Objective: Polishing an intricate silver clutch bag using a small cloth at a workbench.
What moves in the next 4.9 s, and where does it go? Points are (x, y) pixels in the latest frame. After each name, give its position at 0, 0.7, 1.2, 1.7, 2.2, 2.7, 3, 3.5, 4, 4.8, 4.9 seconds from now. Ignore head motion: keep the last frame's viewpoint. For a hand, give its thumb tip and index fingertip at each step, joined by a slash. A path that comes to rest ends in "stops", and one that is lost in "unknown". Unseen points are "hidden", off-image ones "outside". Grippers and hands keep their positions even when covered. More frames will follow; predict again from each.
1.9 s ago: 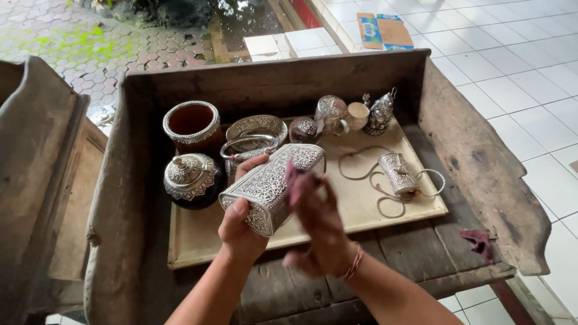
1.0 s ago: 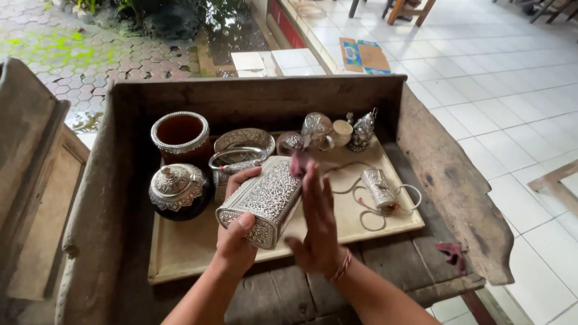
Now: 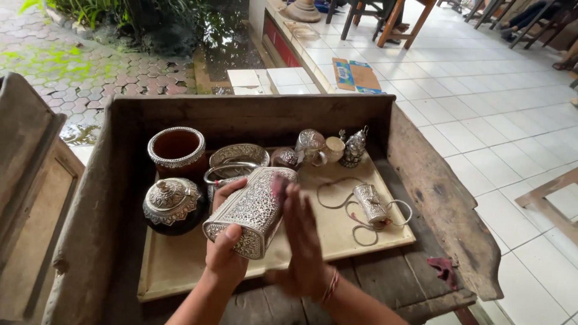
ornate silver clutch bag: (252, 210) (248, 212) (290, 222) (299, 244) (253, 217) (249, 214) (263, 215) (271, 221) (267, 224) (278, 227) (287, 229)
small maroon polishing cloth: (278, 188) (272, 207) (314, 180) (296, 195) (290, 182) (291, 175) (321, 198) (335, 185) (293, 202) (303, 208) (306, 209)
left hand: (237, 229)/(242, 184) (217, 225)/(240, 189) (280, 245)/(285, 202) (294, 285)/(290, 188) (233, 234)/(256, 177) (208, 231)/(247, 174) (205, 217)/(268, 175) (229, 224)/(274, 190) (234, 223)/(273, 192) (277, 258)/(277, 194) (297, 272)/(282, 199)
right hand: (268, 278)/(290, 203) (262, 298)/(280, 216) (335, 224)/(326, 187) (337, 227)/(304, 202) (293, 248)/(290, 202) (293, 221)/(293, 194) (319, 214)/(330, 195) (344, 197)/(352, 182) (299, 228)/(297, 208) (304, 219)/(308, 212) (307, 214)/(311, 216)

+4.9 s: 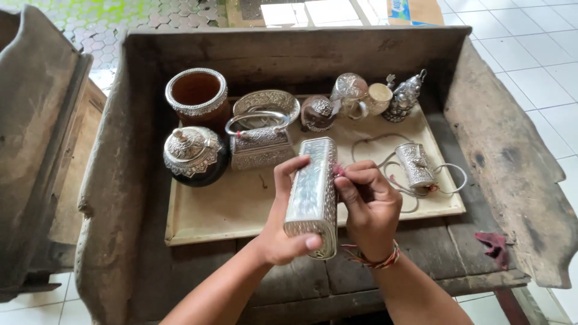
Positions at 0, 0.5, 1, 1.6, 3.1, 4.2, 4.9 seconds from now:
ornate silver clutch bag: (313, 196) (305, 190) (302, 199) (294, 198) (305, 201) (303, 201) (288, 199)
small maroon polishing cloth: (338, 172) (323, 178) (327, 195) (314, 185) (319, 180) (315, 173) (307, 169)
left hand: (321, 246)/(309, 159) (303, 232)/(297, 159) (297, 229)/(297, 166) (291, 220)/(289, 165) (308, 239)/(293, 166) (305, 234)/(295, 167) (275, 209)/(289, 166)
right hand: (339, 178)/(343, 180) (331, 189)/(322, 172) (328, 183)/(326, 176) (316, 182)/(318, 180) (319, 181)/(320, 185) (318, 179)/(320, 181) (311, 182)/(311, 179)

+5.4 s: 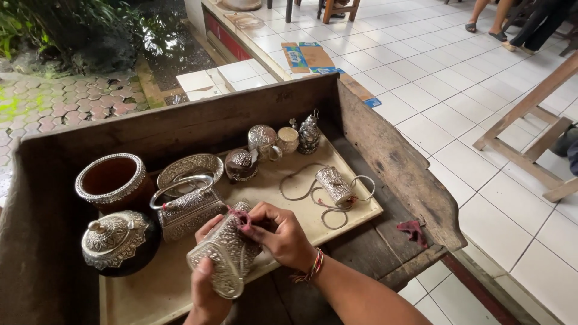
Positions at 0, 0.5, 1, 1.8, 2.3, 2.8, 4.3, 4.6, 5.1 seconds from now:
ornate silver clutch bag: (226, 250) (237, 252) (235, 251) (237, 252) (216, 250) (217, 233) (223, 234) (204, 229) (155, 245)
small maroon polishing cloth: (241, 218) (245, 208) (237, 213) (244, 213) (239, 226) (258, 195) (286, 189) (273, 190) (253, 211)
left hand: (210, 260)/(220, 219) (232, 266)/(229, 219) (225, 263)/(226, 220) (233, 267)/(231, 221) (174, 259)/(221, 209) (146, 232)/(211, 208) (181, 226)/(185, 227) (178, 230)/(156, 217) (100, 249)/(104, 232)
right hand: (244, 230)/(246, 228) (249, 221)/(260, 225) (246, 219)/(253, 221) (250, 217)/(255, 215) (244, 247)/(241, 196) (271, 207)/(260, 200) (295, 196)/(288, 199) (276, 201)/(268, 190) (266, 208)/(253, 204)

